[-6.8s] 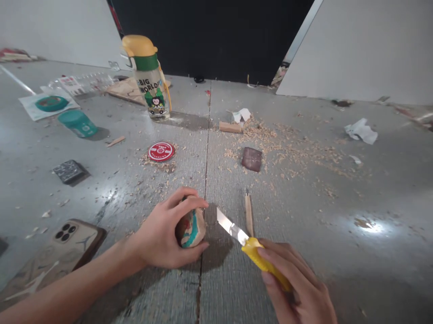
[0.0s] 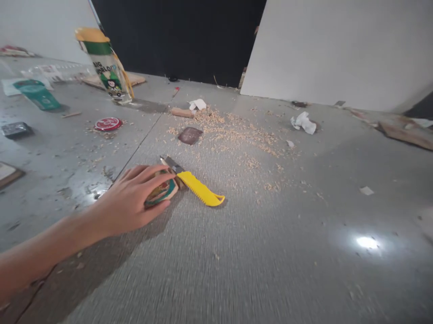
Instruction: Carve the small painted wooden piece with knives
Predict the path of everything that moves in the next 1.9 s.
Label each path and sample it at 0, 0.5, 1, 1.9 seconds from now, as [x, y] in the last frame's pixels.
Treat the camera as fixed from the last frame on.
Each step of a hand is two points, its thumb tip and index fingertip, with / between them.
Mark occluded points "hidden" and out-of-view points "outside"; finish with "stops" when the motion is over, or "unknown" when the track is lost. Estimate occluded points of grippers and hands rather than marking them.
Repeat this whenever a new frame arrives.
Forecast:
small painted wooden piece: [162, 192] [183, 194] [204, 195] [192, 194]
yellow utility knife: [193, 184] [193, 184] [193, 184] [224, 196]

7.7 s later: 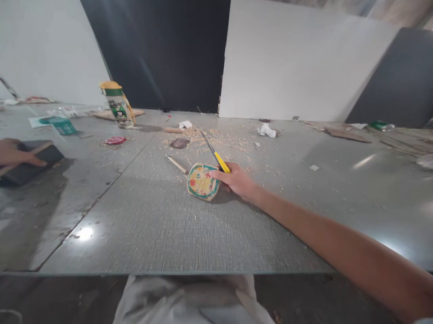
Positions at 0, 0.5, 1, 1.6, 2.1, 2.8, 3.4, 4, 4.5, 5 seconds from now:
small painted wooden piece: [202, 182] [202, 183] [203, 184] [205, 172] [198, 165] [195, 165] [196, 175] stops
yellow utility knife: [219, 159] [219, 161] [219, 161] [229, 154] [218, 177] [219, 183] [220, 188] [220, 186] [222, 192] [222, 185]
smartphone in beige case: hidden hidden [32, 164] [15, 166] stops
right hand: [208, 174]/[219, 180] [208, 174]/[218, 180] [208, 173]/[219, 178] [215, 168]/[220, 173] [218, 180]/[224, 187] [219, 191]/[224, 191] [218, 196]/[228, 198] [218, 194]/[226, 193] [218, 200]/[229, 201] [221, 192]/[232, 194]

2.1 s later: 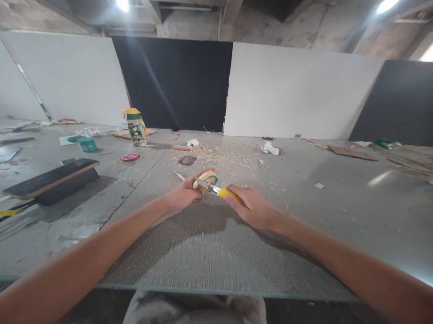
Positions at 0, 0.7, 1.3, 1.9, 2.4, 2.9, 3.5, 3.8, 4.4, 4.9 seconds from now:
small painted wooden piece: [206, 181] [203, 181] [205, 190] stops
yellow utility knife: [224, 193] [226, 199] [226, 203] [226, 201] [228, 207] [228, 201] [229, 202] [229, 199] [230, 195] [229, 204]
left hand: [205, 199]/[215, 171] [218, 202]/[214, 181] [219, 211]/[214, 189] [220, 208]/[209, 192] [218, 220]/[210, 192] [222, 205]/[209, 191] [225, 209]/[209, 193] [225, 206]/[210, 192] [223, 200]/[209, 190] [221, 213]/[209, 190]
right hand: [225, 195]/[230, 202] [226, 206]/[230, 206] [224, 210]/[234, 213] [225, 208]/[232, 208] [225, 214]/[235, 216] [227, 207]/[238, 209] [227, 209]/[239, 211] [227, 208]/[240, 210] [229, 203]/[239, 207] [227, 211]/[240, 213]

